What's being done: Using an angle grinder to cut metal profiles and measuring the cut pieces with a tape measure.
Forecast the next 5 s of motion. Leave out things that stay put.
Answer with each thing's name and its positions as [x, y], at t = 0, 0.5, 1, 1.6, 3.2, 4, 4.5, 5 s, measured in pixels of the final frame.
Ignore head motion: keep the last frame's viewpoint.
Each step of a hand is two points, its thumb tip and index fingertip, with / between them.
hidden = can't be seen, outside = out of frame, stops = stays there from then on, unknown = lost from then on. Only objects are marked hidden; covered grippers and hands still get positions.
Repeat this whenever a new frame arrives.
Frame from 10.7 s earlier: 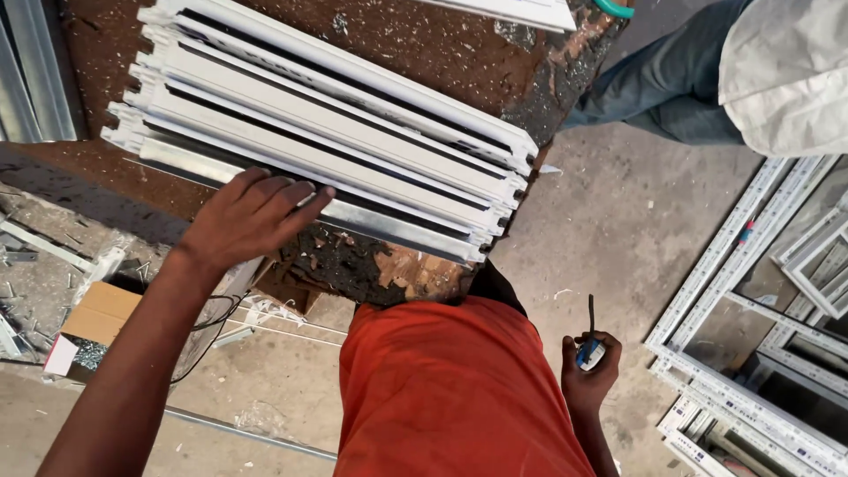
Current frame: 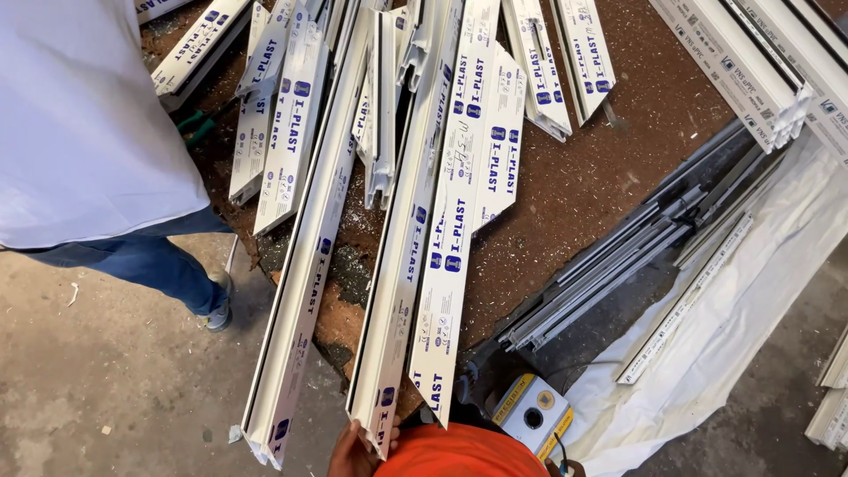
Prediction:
blue tape measure: hidden [561, 434] [478, 394] [538, 402] [457, 469] [442, 455] [437, 469] [450, 476]
long white PVC profile: [458, 186] [458, 186] [462, 185] [462, 185] [454, 244] stops
left hand: [356, 416]/[373, 407] [339, 408]/[340, 411] [449, 379]/[402, 327] [453, 392]/[454, 366] [465, 186]/[459, 176] unknown

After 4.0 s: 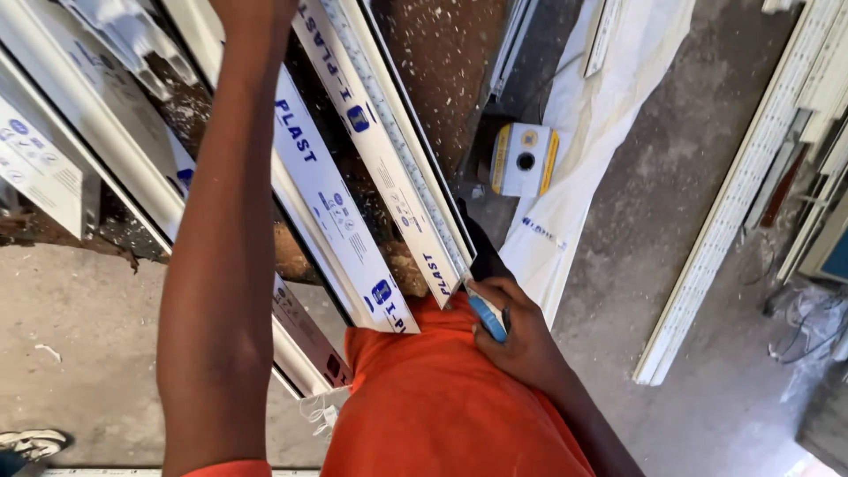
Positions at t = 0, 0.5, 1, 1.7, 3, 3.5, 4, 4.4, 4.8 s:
blue tape measure: [486, 315] [489, 326] [507, 331] [491, 262] [458, 266] [461, 272] [457, 269] [456, 266] [448, 232]
long white PVC profile: [338, 73] [338, 73] [338, 73] [338, 73] outside outside outside outside outside
long white PVC profile: [285, 119] [285, 119] [285, 119] [217, 28] [183, 42] [183, 42] [183, 42] outside outside
long white PVC profile: [99, 133] [99, 133] [99, 133] [99, 133] [102, 123] [99, 77] [51, 18] [65, 19] [65, 19]
right hand: [479, 332]/[470, 285] [478, 341]/[469, 292] [491, 338]/[494, 285] [474, 272]/[479, 231] [436, 292]/[430, 235] [436, 292]/[431, 238] [434, 287]/[432, 234] [432, 282]/[435, 225] [441, 230]/[435, 198]

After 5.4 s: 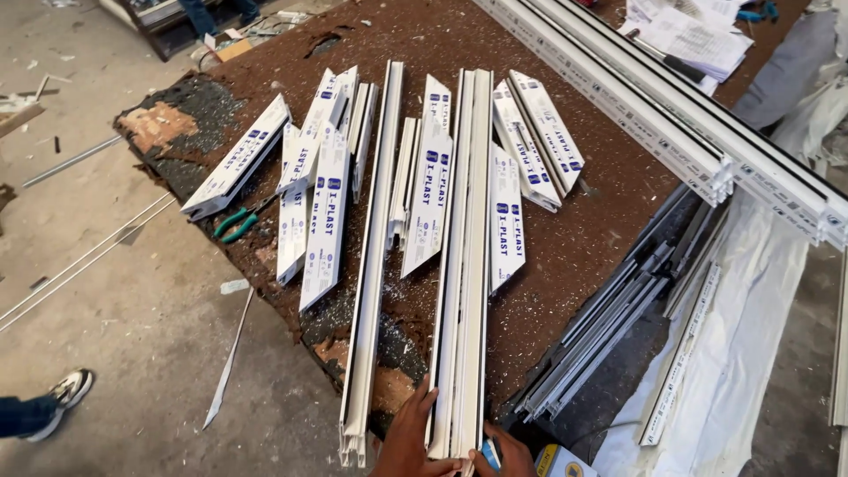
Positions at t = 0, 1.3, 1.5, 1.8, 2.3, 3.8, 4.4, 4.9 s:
blue tape measure: [490, 453] [503, 466] outside outside outside hidden hidden hidden
long white PVC profile: [375, 238] [380, 236] [384, 233] [389, 233] [393, 221] [401, 230] stops
left hand: [461, 458]/[434, 387] [343, 408]/[348, 401] [334, 410]/[350, 405] [336, 412]/[349, 408] [354, 409]/[333, 383] [259, 137]/[264, 129] [345, 133]/[341, 119] [355, 230]/[348, 201]
right hand: [474, 449]/[483, 421] [502, 441]/[510, 433] [520, 464]/[519, 461] outside outside unknown

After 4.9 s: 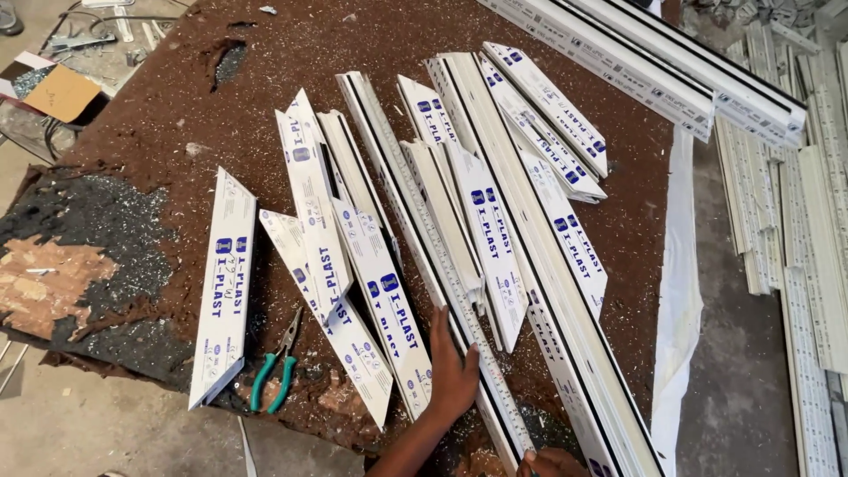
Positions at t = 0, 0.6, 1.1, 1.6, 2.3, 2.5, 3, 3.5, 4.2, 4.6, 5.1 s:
blue tape measure: hidden [537, 471] [532, 472] outside outside outside outside outside outside outside outside
left hand: [476, 345]/[441, 308] [473, 345]/[438, 305] [472, 349]/[440, 307] [477, 348]/[445, 308] [442, 337]/[422, 295] [439, 334]/[418, 293] [451, 337]/[428, 296] [473, 339]/[441, 306] [493, 378]/[459, 338] outside/[503, 454] outside
right hand: [529, 445]/[529, 472] [520, 421]/[524, 457] [518, 423]/[516, 457] outside outside outside outside outside outside outside outside

